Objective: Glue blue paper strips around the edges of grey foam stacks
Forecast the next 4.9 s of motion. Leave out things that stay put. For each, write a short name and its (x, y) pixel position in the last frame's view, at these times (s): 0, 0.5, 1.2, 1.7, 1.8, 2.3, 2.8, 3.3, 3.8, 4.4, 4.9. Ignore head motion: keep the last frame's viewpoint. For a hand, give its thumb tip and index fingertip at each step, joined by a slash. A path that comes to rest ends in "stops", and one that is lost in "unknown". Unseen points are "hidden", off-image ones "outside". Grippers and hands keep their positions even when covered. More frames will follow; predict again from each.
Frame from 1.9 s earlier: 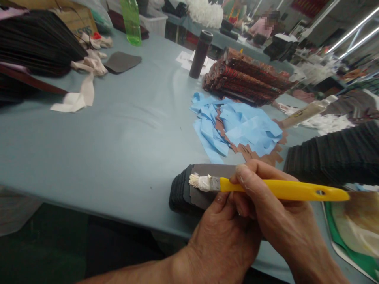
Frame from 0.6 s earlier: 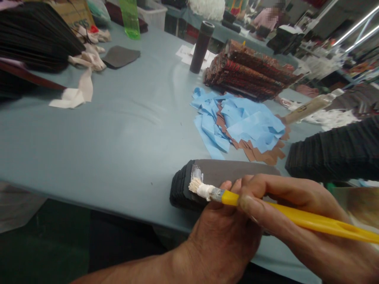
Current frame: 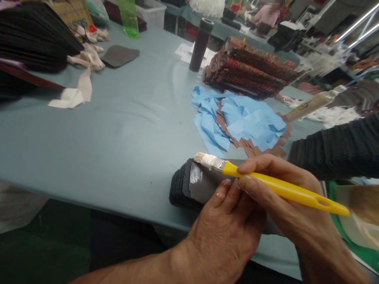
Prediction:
yellow-handled glue brush: (268, 183) (271, 191) (267, 185) (277, 195) (278, 193) (271, 191) (270, 193) (270, 193) (272, 192) (271, 190) (282, 183)
left hand: (260, 222)/(269, 188) (258, 223)/(270, 190) (259, 225)/(271, 190) (253, 227)/(265, 201) (255, 225)/(265, 200) (254, 225)/(273, 190) (253, 222)/(271, 190) (257, 225)/(271, 195) (254, 226)/(265, 204) (255, 226)/(262, 208) (256, 228)/(263, 202)
right hand: (231, 176)/(237, 174) (240, 171)/(239, 193) (236, 166)/(235, 184) (247, 173)/(246, 204) (253, 169)/(248, 199) (249, 172)/(244, 200) (248, 173)/(243, 201) (253, 172)/(243, 196) (263, 169)/(247, 191) (264, 167)/(246, 189) (270, 158)/(259, 180)

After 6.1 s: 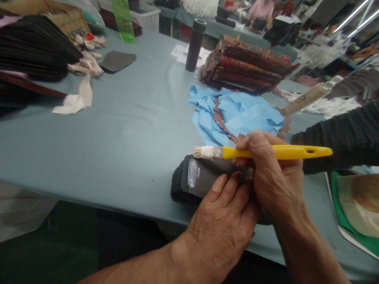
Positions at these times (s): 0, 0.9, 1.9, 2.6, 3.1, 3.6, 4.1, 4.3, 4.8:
yellow-handled glue brush: (262, 152) (280, 158) (332, 178) (329, 184) (317, 187) (337, 185) outside outside (355, 192)
left hand: (255, 216)/(263, 189) (255, 226)/(260, 191) (248, 216)/(263, 191) (248, 214)/(261, 191) (252, 214)/(261, 191) (252, 214)/(262, 191) stops
right hand: (248, 126)/(238, 153) (281, 131)/(255, 153) outside/(319, 170) (362, 168)/(312, 176) (335, 170)/(297, 178) (378, 170)/(321, 178) outside/(374, 187) outside/(364, 192) (369, 174)/(330, 191)

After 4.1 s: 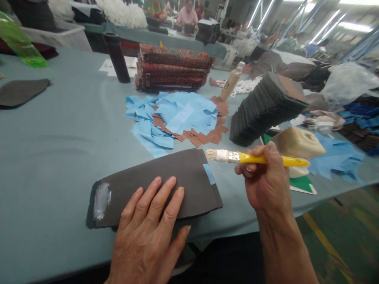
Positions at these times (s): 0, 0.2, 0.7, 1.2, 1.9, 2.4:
yellow-handled glue brush: (256, 159) (257, 162) (241, 165) (274, 166) (248, 163) (243, 163)
right hand: (269, 139)/(255, 154) (263, 140)/(253, 160) (242, 147)/(232, 168) (273, 148)/(260, 170) (243, 143)/(238, 164) (245, 143)/(236, 162)

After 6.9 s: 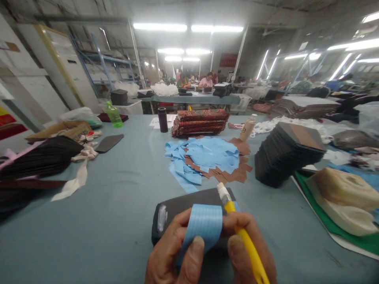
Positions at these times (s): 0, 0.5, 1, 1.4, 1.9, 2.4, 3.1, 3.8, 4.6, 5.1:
yellow-handled glue brush: (260, 245) (244, 265) (236, 280) (242, 283) outside outside (231, 274) (210, 214) (212, 216) (202, 209)
blue paper strip: (199, 196) (213, 257) outside (203, 272) outside outside outside (194, 227) (195, 229) (187, 227)

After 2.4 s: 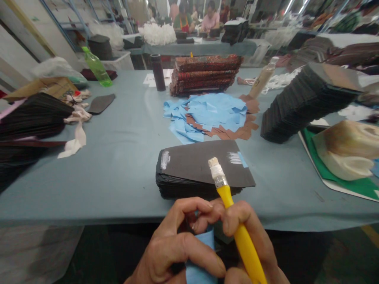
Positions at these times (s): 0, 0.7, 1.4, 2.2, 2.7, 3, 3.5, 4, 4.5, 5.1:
yellow-handled glue brush: (238, 225) (231, 202) (212, 158) (213, 160) (202, 154) (198, 153) (193, 153) (199, 164) (190, 186) (189, 146)
blue paper strip: (201, 256) (200, 218) (194, 171) (195, 173) (187, 170) (184, 171) (187, 175) (178, 169) (173, 191) (181, 170)
left hand: outside (154, 192)/(159, 173) (158, 144)/(172, 152) (145, 156)/(169, 154) (164, 188)/(162, 148) (173, 188)/(168, 153) (173, 185)/(168, 154) (164, 212)/(158, 186) (191, 192)/(198, 201) (150, 180)/(148, 171)
right hand: outside/(222, 236) (205, 207)/(219, 217) (194, 163)/(203, 163) (193, 164)/(204, 164) (186, 160)/(194, 159) (181, 162)/(190, 161) (178, 165)/(186, 163) (181, 171)/(184, 173) (173, 185)/(173, 188) (174, 154)/(179, 150)

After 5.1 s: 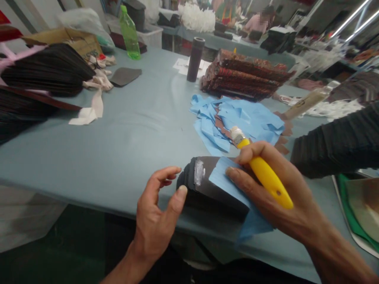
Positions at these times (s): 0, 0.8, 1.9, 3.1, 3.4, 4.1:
yellow-handled glue brush: (261, 166) (219, 156) (224, 155) (219, 150) (218, 150) (217, 148)
blue paper strip: (240, 194) (222, 185) (222, 184) (221, 179) stops
left hand: (181, 186)/(178, 172) (185, 175)/(187, 163) (193, 173)/(190, 162) (204, 193)/(199, 157) (203, 195)/(198, 155) (196, 168)/(196, 154)
right hand: (229, 168)/(240, 166) (199, 168)/(208, 163) (204, 163)/(213, 161) (194, 168)/(212, 156) (193, 169)/(211, 156) (194, 168)/(210, 153)

